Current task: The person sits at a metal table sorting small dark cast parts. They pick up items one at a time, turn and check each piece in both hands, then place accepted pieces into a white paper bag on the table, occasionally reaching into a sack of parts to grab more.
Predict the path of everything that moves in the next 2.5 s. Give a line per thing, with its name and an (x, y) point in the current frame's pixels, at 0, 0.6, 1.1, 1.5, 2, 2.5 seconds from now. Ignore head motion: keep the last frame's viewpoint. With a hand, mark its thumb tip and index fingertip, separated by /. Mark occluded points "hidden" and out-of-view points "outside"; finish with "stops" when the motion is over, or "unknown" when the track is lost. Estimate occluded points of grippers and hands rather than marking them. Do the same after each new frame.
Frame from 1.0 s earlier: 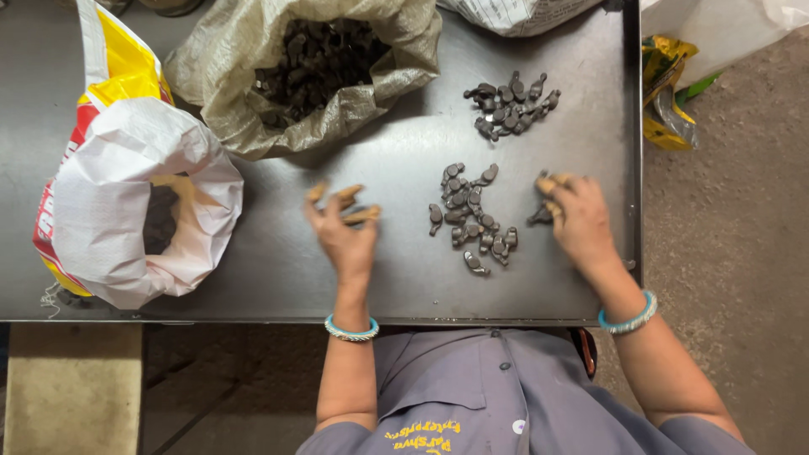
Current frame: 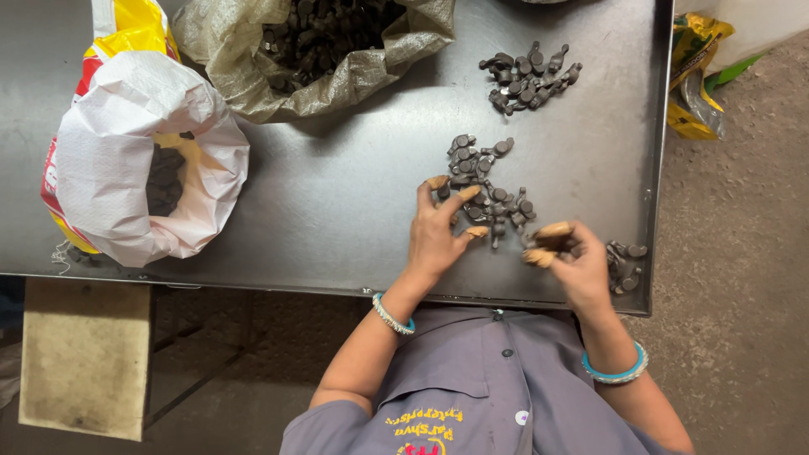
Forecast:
small dark cast metal part: (549, 243) (552, 227) (541, 226) (541, 225) (547, 231) (534, 237)
left hand: (478, 230)/(473, 189) (453, 229)/(444, 209) (471, 239)/(464, 217) (473, 236)/(463, 217) (477, 241)/(468, 220) (481, 233)/(493, 229)
right hand: (531, 249)/(540, 233) (563, 226)/(548, 209) (555, 228)/(550, 211) (554, 228)/(548, 212) (540, 240)/(558, 215) (528, 248)/(540, 222)

